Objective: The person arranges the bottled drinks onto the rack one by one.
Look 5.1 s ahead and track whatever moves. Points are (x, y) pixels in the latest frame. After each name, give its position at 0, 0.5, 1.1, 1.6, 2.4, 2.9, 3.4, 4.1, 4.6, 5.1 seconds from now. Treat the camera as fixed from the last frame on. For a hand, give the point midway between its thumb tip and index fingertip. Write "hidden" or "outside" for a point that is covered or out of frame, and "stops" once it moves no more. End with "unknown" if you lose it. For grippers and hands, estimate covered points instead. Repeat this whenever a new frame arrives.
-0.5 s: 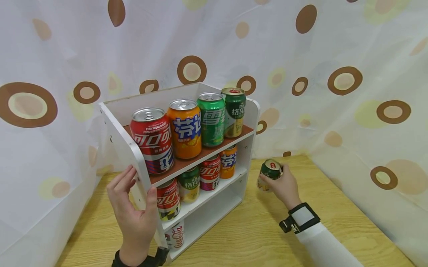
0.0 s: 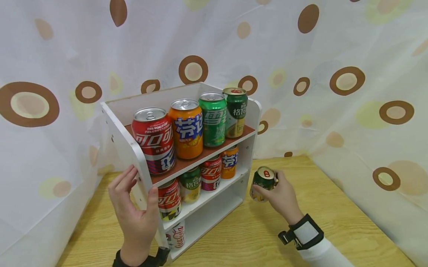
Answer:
dark green and gold drink can: (262, 183) (251, 191) (237, 199) (227, 202) (220, 202) (216, 203) (214, 203) (213, 204) stops
right hand: (265, 177) (253, 185) (239, 193) (229, 194) (221, 190) (217, 190) (218, 186) (216, 189) (217, 191) (217, 194)

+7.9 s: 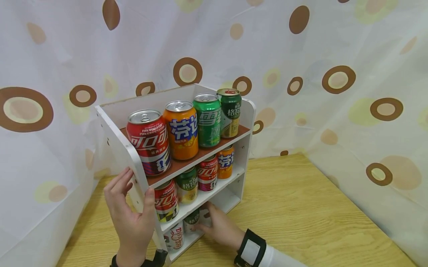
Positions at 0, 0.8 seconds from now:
right hand: (202, 209) (220, 202)

